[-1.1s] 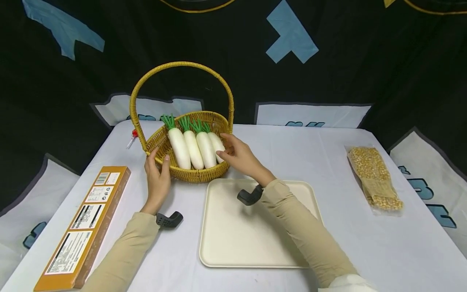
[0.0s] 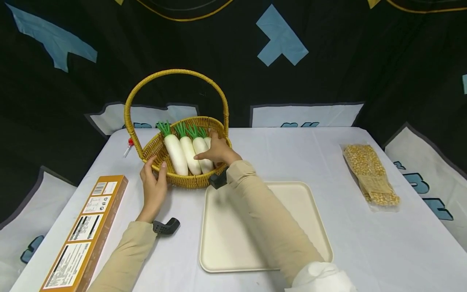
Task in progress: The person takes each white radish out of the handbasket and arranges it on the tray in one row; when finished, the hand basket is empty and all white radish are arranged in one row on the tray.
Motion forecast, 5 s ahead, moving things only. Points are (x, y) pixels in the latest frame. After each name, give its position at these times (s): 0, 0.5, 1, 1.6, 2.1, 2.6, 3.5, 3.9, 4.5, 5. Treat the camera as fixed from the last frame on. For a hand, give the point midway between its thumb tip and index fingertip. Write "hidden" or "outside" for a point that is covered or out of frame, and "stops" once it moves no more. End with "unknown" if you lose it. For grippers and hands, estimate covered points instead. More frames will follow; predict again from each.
white radish with green top: (202, 152) (202, 152) (201, 151) (199, 150) (198, 150) (200, 147) (205, 159) (210, 190) (212, 226) (213, 230)
right hand: (198, 144) (198, 149) (198, 149) (192, 150) (189, 152) (189, 146) (201, 152) (206, 183) (206, 219) (205, 222)

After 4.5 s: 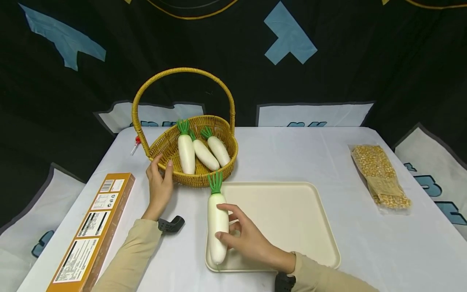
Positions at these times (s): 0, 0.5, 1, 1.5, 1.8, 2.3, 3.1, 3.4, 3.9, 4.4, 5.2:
right hand: (211, 218) (211, 222) (213, 221) (216, 218) (221, 209) (231, 195) (223, 170) (213, 157) (209, 142) (211, 141) (213, 144)

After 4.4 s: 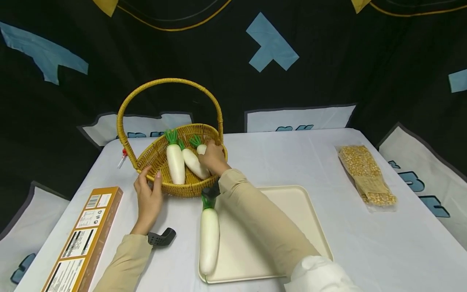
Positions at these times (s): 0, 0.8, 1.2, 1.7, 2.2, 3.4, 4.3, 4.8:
white radish with green top: (204, 153) (202, 156) (202, 158) (200, 159) (198, 159) (213, 173) (237, 232) (242, 234)
right hand: (200, 149) (202, 152) (200, 154) (192, 152) (187, 154) (208, 171) (228, 231) (229, 232)

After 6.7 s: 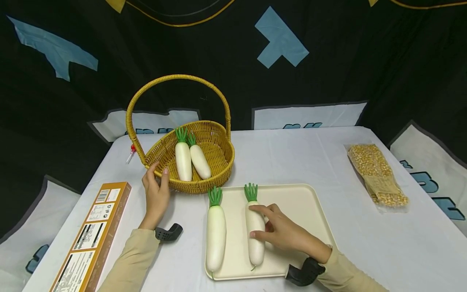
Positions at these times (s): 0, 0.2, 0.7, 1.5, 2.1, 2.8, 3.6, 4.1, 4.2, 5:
right hand: (243, 219) (244, 217) (253, 206) (264, 186) (219, 152) (196, 142) (201, 153) (200, 155) (199, 155) (191, 156)

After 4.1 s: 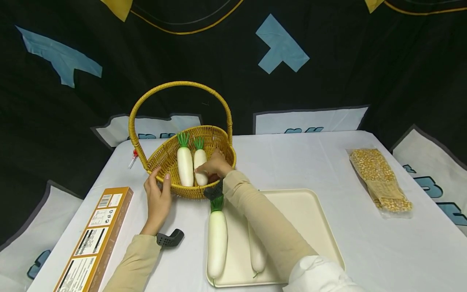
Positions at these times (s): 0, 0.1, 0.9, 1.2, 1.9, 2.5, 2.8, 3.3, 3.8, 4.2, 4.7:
white radish with green top: (201, 165) (201, 166) (202, 165) (201, 166) (196, 159) (220, 169) (248, 184) (286, 214) (299, 229) (298, 234) (288, 236)
right hand: (201, 160) (200, 160) (193, 160) (192, 161) (191, 152) (217, 165) (243, 180) (280, 209) (291, 225) (290, 228) (287, 226)

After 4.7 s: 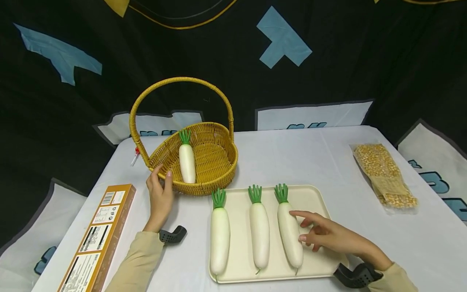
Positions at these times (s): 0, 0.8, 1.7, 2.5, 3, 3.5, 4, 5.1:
white radish with green top: (290, 233) (278, 234) (278, 234) (286, 231) (299, 237) stops
right hand: (290, 223) (289, 219) (272, 211) (282, 210) (292, 214) (289, 214) (290, 215) (278, 175)

